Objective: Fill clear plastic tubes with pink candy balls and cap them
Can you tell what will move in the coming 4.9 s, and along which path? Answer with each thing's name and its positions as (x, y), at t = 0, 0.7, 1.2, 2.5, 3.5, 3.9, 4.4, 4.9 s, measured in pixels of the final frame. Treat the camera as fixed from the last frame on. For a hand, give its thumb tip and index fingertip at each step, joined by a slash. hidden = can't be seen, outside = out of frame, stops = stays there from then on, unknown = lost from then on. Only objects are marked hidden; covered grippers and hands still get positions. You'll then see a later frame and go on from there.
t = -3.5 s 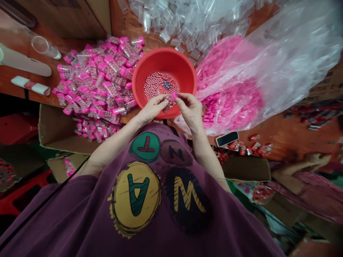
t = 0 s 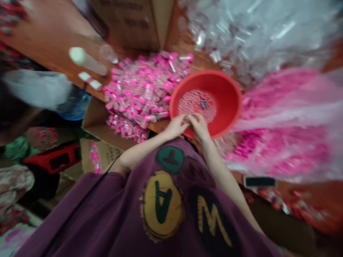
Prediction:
clear plastic tube: hidden hidden hidden (199, 123) (187, 125) (196, 129) (212, 131) (206, 130)
pink cap: hidden hidden hidden hidden hidden hidden (222, 128) (213, 127)
left hand: (189, 124)/(191, 118) (176, 113)/(176, 113) (177, 117)/(176, 115) (198, 124)/(207, 119) (192, 120)/(191, 120) (201, 124)/(201, 126) (213, 134)/(215, 127) (211, 131)/(214, 127)
right hand: (189, 114)/(189, 113) (204, 109)/(206, 110) unknown

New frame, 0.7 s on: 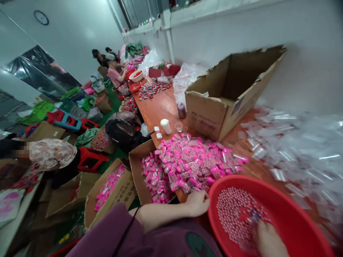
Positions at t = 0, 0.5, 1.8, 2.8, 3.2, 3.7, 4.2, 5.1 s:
clear plastic tube: hidden hidden (241, 241) (222, 230) (236, 248) outside outside outside
left hand: (210, 202)/(210, 202) (209, 207)/(208, 203) (240, 242)/(254, 244) (231, 229)/(229, 227) (244, 246)/(243, 247) outside outside outside

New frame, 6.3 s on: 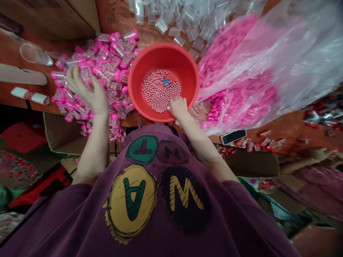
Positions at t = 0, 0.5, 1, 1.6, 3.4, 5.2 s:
clear plastic tube: hidden (163, 103) (159, 103) (156, 104) (157, 110) hidden
left hand: (93, 74)/(86, 67) (159, 100)/(160, 100) (145, 101)/(146, 99) (140, 105)/(141, 104) (160, 102)/(160, 105) unknown
right hand: (172, 105)/(171, 102) (161, 107)/(160, 97) (174, 83)/(172, 84) (156, 108)/(152, 104) (210, 115)/(208, 112) unknown

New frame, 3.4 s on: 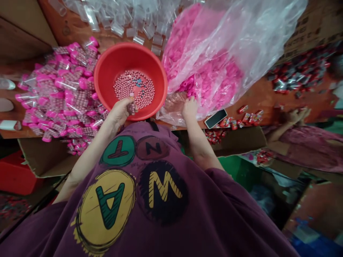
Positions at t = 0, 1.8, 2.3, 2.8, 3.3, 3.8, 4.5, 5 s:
clear plastic tube: (132, 108) hidden hidden hidden hidden (126, 113) (129, 110) (133, 110)
pink cap: hidden hidden hidden (109, 102) (118, 109) (124, 105) (129, 102) (132, 102)

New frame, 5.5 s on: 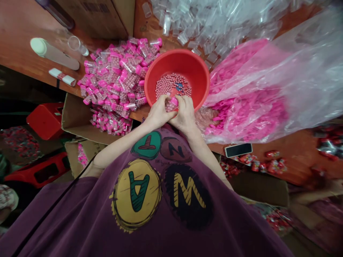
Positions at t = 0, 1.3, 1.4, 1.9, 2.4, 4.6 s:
clear plastic tube: (170, 106) (170, 109) (170, 107) (165, 114) hidden hidden
pink cap: (174, 102) (173, 104) (174, 102) (168, 108) hidden hidden
left hand: (176, 112)/(170, 100) (175, 101)/(172, 104) (174, 101)/(172, 102) (171, 103)/(167, 108) (111, 67)/(108, 61) (136, 152)/(139, 151)
right hand: (166, 112)/(171, 96) (163, 113)/(169, 96) (161, 114)/(171, 95) (161, 119)/(166, 106) (180, 115)/(178, 113) (169, 128)/(174, 128)

